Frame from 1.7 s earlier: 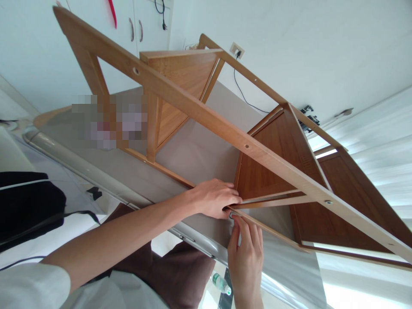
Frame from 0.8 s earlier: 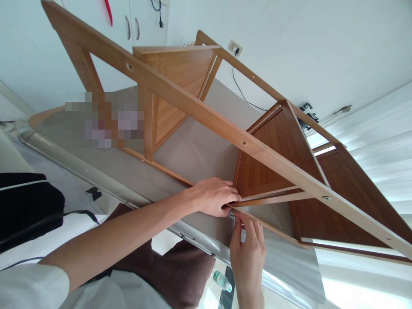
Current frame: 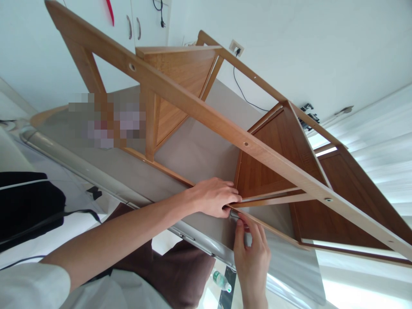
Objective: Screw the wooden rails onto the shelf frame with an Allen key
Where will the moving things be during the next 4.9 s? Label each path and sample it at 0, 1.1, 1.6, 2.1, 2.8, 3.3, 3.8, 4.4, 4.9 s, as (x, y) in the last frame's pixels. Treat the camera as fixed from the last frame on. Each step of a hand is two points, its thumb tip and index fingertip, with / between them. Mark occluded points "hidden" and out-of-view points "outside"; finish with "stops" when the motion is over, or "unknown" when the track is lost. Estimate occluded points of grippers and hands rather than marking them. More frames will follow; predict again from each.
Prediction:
left hand: (229, 206)/(235, 205) (229, 206)/(235, 205) (229, 206)/(235, 205) (229, 208)/(236, 206) (229, 206)/(236, 205) (229, 218)/(236, 206) stops

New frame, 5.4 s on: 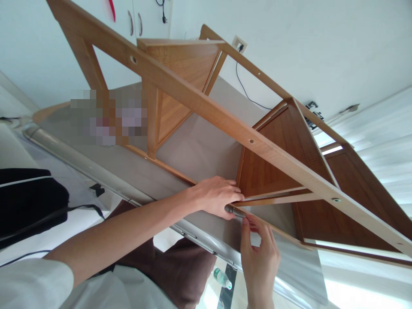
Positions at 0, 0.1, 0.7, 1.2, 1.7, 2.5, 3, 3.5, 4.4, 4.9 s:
left hand: (235, 216)/(238, 203) (235, 216)/(238, 203) (235, 216)/(238, 202) (236, 219)/(238, 203) (236, 219)/(238, 203) (235, 217)/(238, 203) (230, 205)/(236, 205) (230, 205)/(236, 204) (237, 220)/(237, 204) (236, 219)/(237, 203)
right hand: (246, 221)/(247, 215) (247, 222)/(247, 216) (246, 226)/(244, 220) (247, 226)/(244, 221) (247, 230)/(244, 221) (247, 227)/(246, 219) (245, 222)/(244, 215) stops

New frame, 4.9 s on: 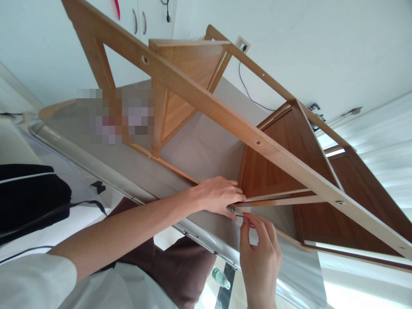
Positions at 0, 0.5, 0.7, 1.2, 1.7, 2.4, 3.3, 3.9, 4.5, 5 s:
left hand: (238, 219)/(239, 203) (238, 219)/(239, 203) (238, 219)/(240, 202) (238, 219)/(239, 202) (239, 219)/(240, 202) (237, 218)/(239, 203) (233, 210)/(237, 204) (236, 217)/(238, 204) stops

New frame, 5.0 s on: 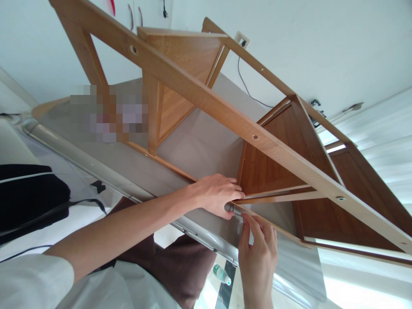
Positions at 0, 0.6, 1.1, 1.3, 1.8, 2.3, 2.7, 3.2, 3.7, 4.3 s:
Allen key with dark handle: (241, 216) (242, 216) (241, 216) (240, 216) (241, 216) (242, 218) (242, 215) (242, 215) (242, 215) (249, 221)
left hand: (234, 214)/(237, 202) (235, 214)/(237, 201) (234, 213)/(238, 201) (234, 214)/(238, 201) (235, 215)/(238, 201) (235, 214)/(238, 201) (235, 214)/(237, 201) (234, 214)/(237, 202) (235, 214)/(238, 201) (237, 206)/(234, 201)
right hand: (247, 224)/(244, 214) (246, 224)/(244, 215) (244, 224)/(242, 216) (243, 224)/(241, 217) (244, 224)/(241, 217) (246, 224)/(243, 215) (246, 223)/(244, 212) (247, 222)/(245, 213) (247, 221)/(244, 213) (254, 228)/(251, 222)

